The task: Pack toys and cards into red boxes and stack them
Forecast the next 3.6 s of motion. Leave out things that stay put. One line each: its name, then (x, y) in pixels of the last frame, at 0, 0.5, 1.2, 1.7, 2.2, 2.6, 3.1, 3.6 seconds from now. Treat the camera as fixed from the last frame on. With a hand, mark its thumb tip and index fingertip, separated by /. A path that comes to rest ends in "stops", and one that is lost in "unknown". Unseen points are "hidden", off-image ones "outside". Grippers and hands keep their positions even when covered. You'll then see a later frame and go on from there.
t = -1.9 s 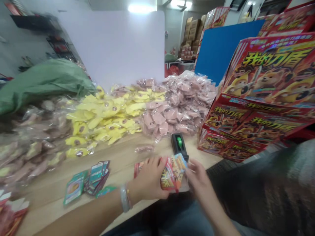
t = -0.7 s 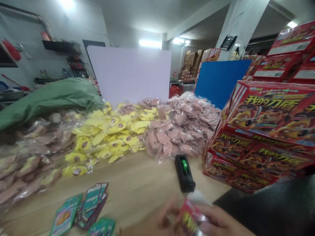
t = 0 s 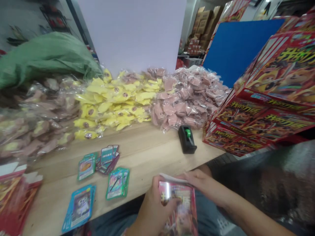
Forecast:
small red toy box: (177, 210) (196, 226) (192, 230) (180, 228) (175, 143) (174, 141) (179, 156) hidden
red display carton of toy boxes: (283, 69) (283, 69) (283, 69) (283, 69) (283, 69) (283, 69) (283, 69) outside
left hand: (175, 196)/(167, 180) (192, 216)/(167, 171) (187, 212)/(178, 187) (179, 213)/(177, 187) (172, 152)/(172, 144) (174, 146)/(172, 142) (180, 158)/(183, 155) outside
right hand: (183, 175)/(175, 184) (193, 201)/(180, 190) (196, 209)/(185, 193) (195, 198)/(187, 197) (199, 144)/(199, 142) (195, 150)/(198, 156) (179, 159)/(182, 147) unknown

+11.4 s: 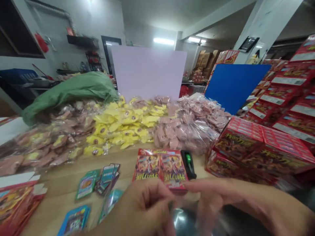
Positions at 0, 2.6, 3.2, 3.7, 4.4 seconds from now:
clear plastic bag: (197, 220) outside hidden (167, 210) (161, 167)
left hand: (182, 197)/(177, 208) (179, 200)/(182, 182) unknown

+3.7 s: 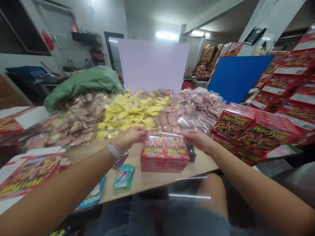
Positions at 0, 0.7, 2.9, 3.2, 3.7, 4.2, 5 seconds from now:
red display carton of toy boxes: (164, 152) (164, 152) (166, 150) (167, 155) (171, 177) (161, 155) (161, 155)
clear plastic bag: (170, 167) (165, 142) (163, 141) (166, 150) (170, 173) (159, 142) (152, 132)
left hand: (150, 132)/(147, 133) (149, 129)/(146, 131) (153, 127)/(154, 124) (152, 157)/(145, 141) unknown
right hand: (183, 134)/(186, 136) (179, 128)/(182, 133) (176, 132)/(178, 127) (181, 157)/(182, 149) (179, 140)/(183, 155) unknown

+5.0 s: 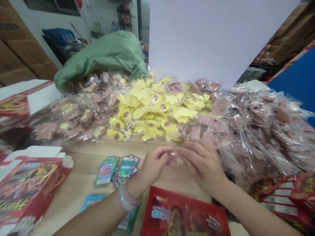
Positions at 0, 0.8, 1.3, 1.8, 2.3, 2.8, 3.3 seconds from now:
clear plastic bag: (183, 197) (184, 201) (181, 196) (181, 197) (183, 197) (194, 234) outside
left hand: (172, 155)/(176, 152) (175, 160)/(179, 165) (171, 157)/(177, 163) (172, 157)/(178, 161) (173, 157)/(177, 161) (175, 157)/(173, 156) (175, 174)/(173, 169)
right hand: (189, 156)/(182, 152) (175, 155)/(176, 159) (176, 154)/(174, 157) (187, 142)/(183, 145) (183, 147)/(181, 152) unknown

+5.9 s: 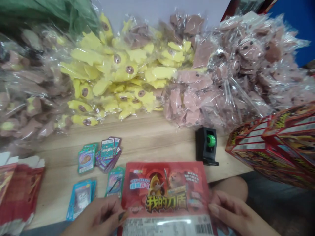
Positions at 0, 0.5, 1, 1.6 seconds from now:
clear plastic bag: (166, 200) (166, 202) (167, 203) (166, 206)
left hand: (132, 212)/(116, 227) (131, 210)/(117, 227) (121, 213)/(105, 226) (139, 182)/(131, 158)
right hand: (210, 206)/(220, 220) (204, 201)/(214, 219) (209, 205)/(224, 215) (200, 183)/(206, 163)

